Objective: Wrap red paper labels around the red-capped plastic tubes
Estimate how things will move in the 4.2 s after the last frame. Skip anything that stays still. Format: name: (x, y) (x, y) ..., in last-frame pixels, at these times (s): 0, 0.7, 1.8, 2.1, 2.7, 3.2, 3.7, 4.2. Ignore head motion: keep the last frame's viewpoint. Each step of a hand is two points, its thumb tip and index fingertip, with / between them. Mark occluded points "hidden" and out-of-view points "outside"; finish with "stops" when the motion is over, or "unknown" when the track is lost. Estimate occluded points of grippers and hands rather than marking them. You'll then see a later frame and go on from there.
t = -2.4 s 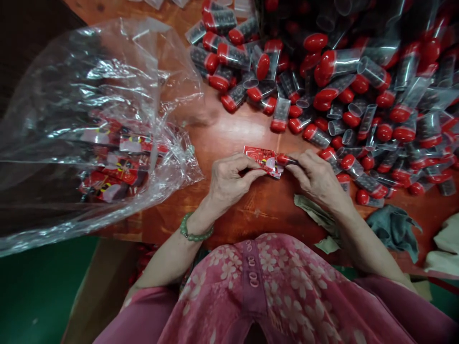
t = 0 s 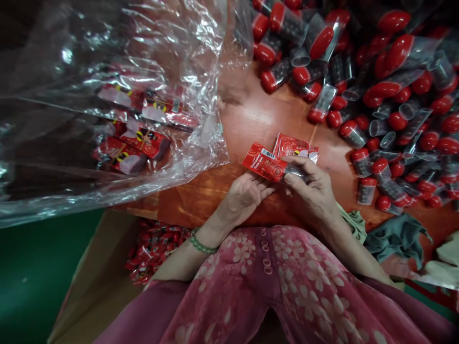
red-capped plastic tube: (288, 171) (261, 159) (184, 220) hidden hidden hidden hidden hidden
red paper label: (265, 163) (245, 152) (191, 222) hidden hidden hidden hidden hidden
stack of red paper labels: (296, 150) (296, 150) (296, 150) (293, 151) (296, 147) (294, 155) (294, 156) (299, 160)
left hand: (256, 186)/(276, 176) (262, 162)/(266, 169) (199, 226)/(207, 216) (135, 273)/(126, 249) (294, 161)/(303, 151) (301, 164)/(293, 165) (293, 158)/(296, 160) (290, 159)/(295, 163)
right hand: (282, 176)/(279, 162) (266, 173)/(267, 163) (245, 219)/(244, 208) (295, 172)/(294, 156) (307, 165)/(296, 165) (261, 17)/(257, 6) (221, 16)/(236, 6) (264, 99)/(266, 83)

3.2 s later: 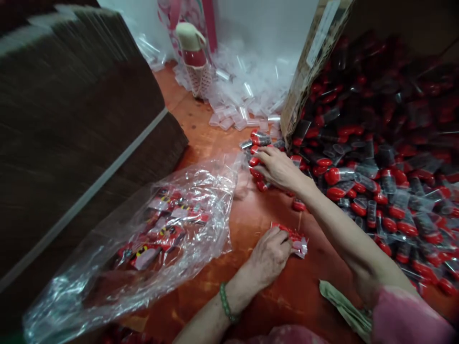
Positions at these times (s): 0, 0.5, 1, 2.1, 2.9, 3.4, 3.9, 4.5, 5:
red-capped plastic tube: (261, 139) (261, 139) (261, 139) (269, 158) (315, 283) (309, 297) (306, 298) (296, 287) (296, 294)
red paper label: hidden hidden hidden hidden (294, 291) (293, 296) (289, 298) (281, 300) (279, 306)
red-capped plastic tube: hidden hidden (267, 190) (253, 189) stops
left hand: (297, 250)/(291, 250) (289, 244)/(292, 245) (286, 245)/(292, 248) (288, 242)/(295, 245) (301, 294)/(298, 295) (299, 296)/(298, 295) (298, 305)/(297, 305) (294, 292)/(280, 310) (299, 301)/(283, 312)
right hand: (256, 166)/(254, 159) (235, 159)/(243, 151) (261, 199)/(262, 186) (262, 164)/(259, 152) (320, 300)/(303, 280) (313, 307)/(295, 297) (306, 310)/(297, 306) (293, 293)/(286, 289) (292, 295)/(284, 288)

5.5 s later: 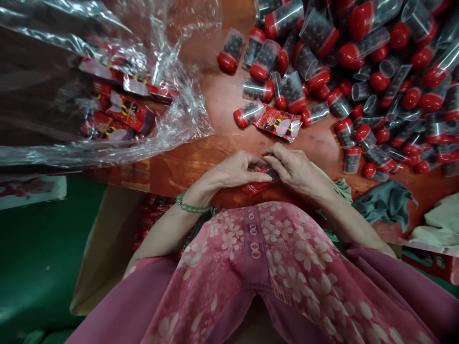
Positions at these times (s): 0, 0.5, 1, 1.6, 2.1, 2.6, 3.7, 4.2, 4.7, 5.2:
red-capped plastic tube: (268, 175) (269, 173) (260, 172) (250, 176) (223, 198) hidden hidden hidden hidden hidden
red-capped plastic tube: (249, 114) (249, 114) (249, 114) (249, 114) (249, 114) (249, 114) (226, 110) (228, 117) stops
red paper label: (257, 185) (256, 187) (251, 188) (249, 187) (224, 203) hidden hidden hidden hidden hidden
stack of red paper labels: (278, 123) (278, 123) (278, 123) (278, 123) (278, 123) (268, 121) (243, 149) (237, 154) (244, 156) (252, 148)
left hand: (274, 180)/(264, 181) (274, 178)/(269, 180) (263, 177)/(264, 182) (257, 171)/(260, 177) (228, 185)/(233, 189) unknown
right hand: (265, 160)/(263, 163) (270, 174)/(265, 162) (255, 184)/(259, 159) (253, 175)/(248, 165) (224, 189)/(217, 184) (280, 134)/(270, 125) (247, 158)/(246, 155) (244, 181)/(245, 139) (239, 171)/(253, 132) (254, 164)/(247, 157)

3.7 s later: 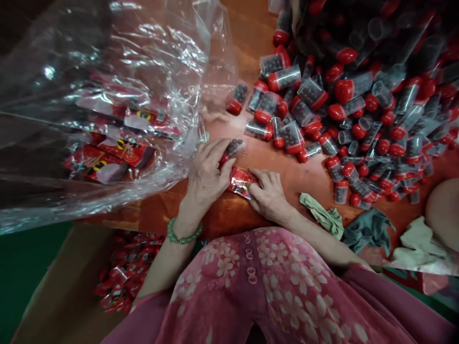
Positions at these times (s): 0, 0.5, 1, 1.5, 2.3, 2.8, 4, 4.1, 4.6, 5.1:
red-capped plastic tube: (232, 150) (235, 157) (235, 157) (235, 157) (233, 150) (279, 169) (275, 202) (274, 200) (267, 200) (272, 197)
red paper label: hidden hidden hidden hidden hidden hidden (262, 194) (262, 194) (257, 200) (248, 186)
stack of red paper labels: (244, 182) (243, 193) (249, 193) (255, 184) (253, 187) (254, 187) (251, 183) stops
left hand: (234, 159)/(234, 142) (224, 196)/(228, 175) (240, 200)/(241, 178) (251, 202)/(259, 184) (256, 195)/(259, 186) (259, 193)/(257, 195) (267, 207)/(266, 204) (266, 206)/(266, 202) (265, 206)/(265, 198) (246, 212)/(252, 189)
right hand: (248, 191)/(247, 187) (247, 218)/(251, 178) (241, 205)/(259, 172) (256, 197)/(249, 191) (238, 155)/(226, 150) (279, 176)/(269, 166) (286, 206)/(269, 199) (286, 205)/(269, 199) (273, 206)/(256, 197) (275, 199)/(261, 185)

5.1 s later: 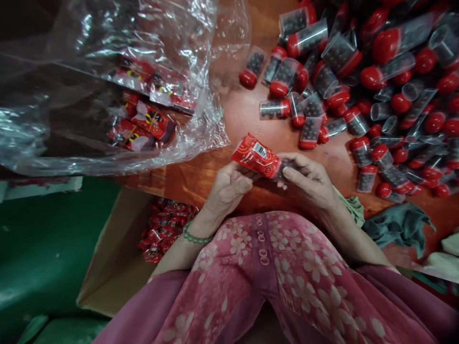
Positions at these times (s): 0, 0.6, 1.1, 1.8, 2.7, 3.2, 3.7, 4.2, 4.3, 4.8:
red-capped plastic tube: (280, 169) (251, 160) (245, 154) (247, 152) (238, 144) (239, 145) (238, 144) (232, 149) (231, 150) (225, 150)
red paper label: (256, 157) (230, 141) (217, 132) (216, 131) (210, 123) (210, 121) (210, 121) (199, 130) (202, 133) (202, 136)
left hand: (249, 178)/(260, 162) (246, 152)/(252, 159) (232, 145)/(241, 144) (239, 137)/(245, 143) (222, 129)/(231, 132) (227, 129)/(237, 138) (227, 131)/(237, 135) (220, 138)/(228, 139) (224, 143)/(232, 143) (217, 148)/(229, 147)
right hand: (283, 171)/(271, 159) (260, 162)/(259, 152) (253, 161)/(249, 156) (246, 160)/(247, 156) (242, 157)/(239, 149) (242, 155)/(242, 150) (240, 154)/(242, 151) (237, 161)/(232, 153) (236, 161)/(233, 156) (230, 164)/(238, 150)

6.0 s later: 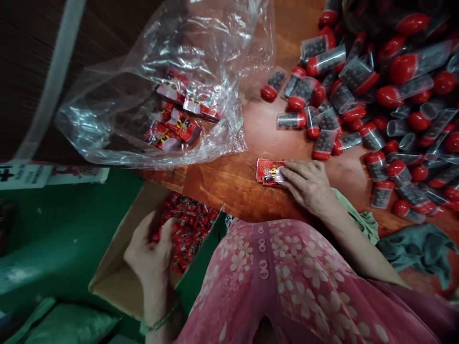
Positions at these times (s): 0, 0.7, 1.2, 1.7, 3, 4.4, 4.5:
red-capped plastic tube: (291, 120) (291, 120) hidden hidden (300, 179) (286, 171) (285, 169)
red paper label: hidden hidden hidden hidden (284, 178) (261, 171) (259, 169)
stack of red paper labels: (272, 172) (275, 165) (278, 168) (281, 170) (273, 159) stops
right hand: (283, 182)/(279, 170) (283, 178)/(287, 180) (285, 121)/(276, 117) unknown

